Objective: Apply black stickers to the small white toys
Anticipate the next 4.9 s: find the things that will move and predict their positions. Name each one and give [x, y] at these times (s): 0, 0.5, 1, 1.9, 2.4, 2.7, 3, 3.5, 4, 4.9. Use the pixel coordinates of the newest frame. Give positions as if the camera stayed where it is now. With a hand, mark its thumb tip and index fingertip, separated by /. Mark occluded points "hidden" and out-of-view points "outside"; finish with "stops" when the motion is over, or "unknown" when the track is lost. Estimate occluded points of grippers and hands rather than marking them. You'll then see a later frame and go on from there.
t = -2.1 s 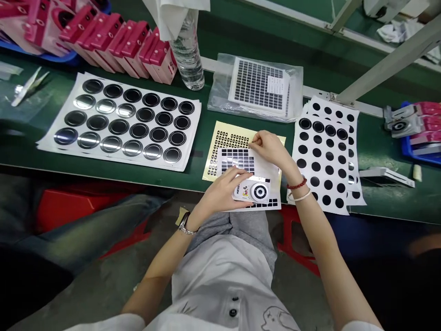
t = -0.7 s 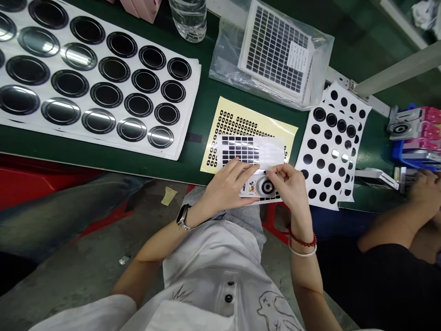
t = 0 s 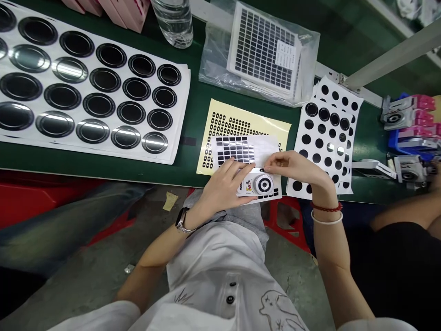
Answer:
black ring sticker: [345, 124] [345, 124] [345, 124] [345, 124] [346, 123] [345, 125] [347, 126] [327, 156] [270, 184] [265, 185]
right hand: [263, 166]/[265, 172] [259, 169]/[263, 175] [275, 159]/[268, 162] [336, 126]/[343, 124] [334, 128]/[348, 122] [338, 129]/[352, 125] [347, 125]/[352, 128] [338, 154]/[322, 151] [279, 183]/[275, 190] [275, 183]/[272, 191]

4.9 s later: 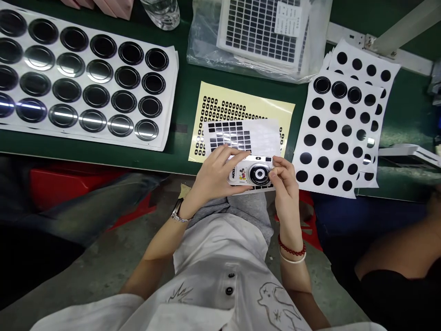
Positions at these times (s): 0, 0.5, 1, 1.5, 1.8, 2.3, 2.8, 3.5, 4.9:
right hand: [271, 171]/[269, 181] [271, 171]/[269, 181] [267, 170]/[270, 179] [269, 169]/[273, 178] [272, 168]/[275, 170] [267, 166]/[271, 165] [263, 178]/[258, 162] [255, 164]/[260, 166] [260, 177]/[258, 163]

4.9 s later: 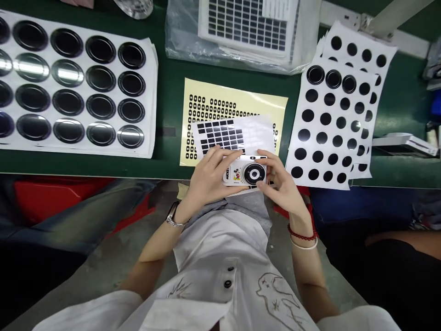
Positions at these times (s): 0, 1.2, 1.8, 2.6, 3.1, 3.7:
white toy camera with Mickey print: [245, 172] [12, 91] stops
white toy camera with Mickey print: [404, 145] hidden [386, 148] [244, 169] [247, 173] [251, 177]
black ring sticker: [254, 174] [30, 83] [38, 85] stops
small black rectangular sticker: hidden hidden hidden hidden [244, 132] [267, 161]
left hand: [250, 182]/[245, 153] [48, 119]/[16, 94] [240, 165]/[240, 148] [249, 186]/[253, 158] stops

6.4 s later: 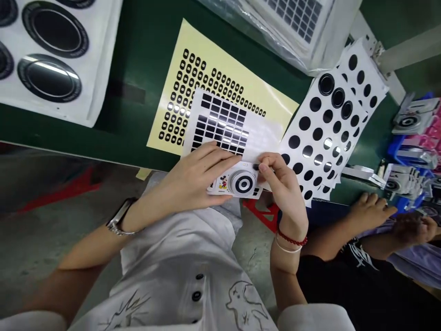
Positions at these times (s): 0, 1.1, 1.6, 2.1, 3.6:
right hand: [259, 163]/[260, 174] [263, 161]/[260, 162] [254, 164]/[263, 165] [276, 151]/[273, 154] [245, 162]/[248, 170]

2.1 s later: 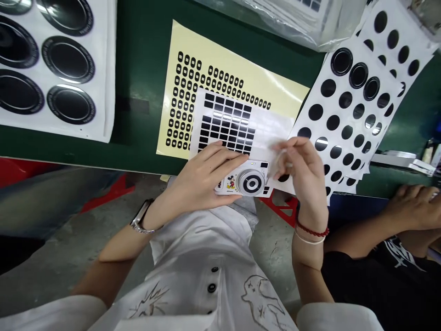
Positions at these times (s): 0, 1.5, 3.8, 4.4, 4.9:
black ring sticker: [371, 88] [371, 88] [383, 108] [255, 184] [254, 182]
right hand: [285, 145]/[282, 148] [252, 159]/[255, 168] [390, 106]/[382, 117] [267, 178]/[267, 187] [265, 176]/[265, 185]

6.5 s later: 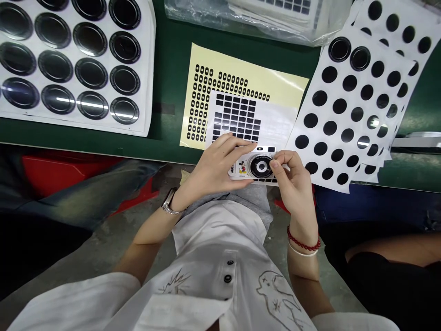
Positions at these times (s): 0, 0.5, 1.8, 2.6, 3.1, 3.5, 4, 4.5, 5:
right hand: [271, 159]/[273, 168] [270, 158]/[272, 168] [272, 160]/[273, 168] [275, 160]/[272, 171] [277, 160]/[273, 170] [273, 159]/[273, 168] [275, 159]/[278, 164] [271, 160]/[279, 164] [261, 173]/[263, 159]

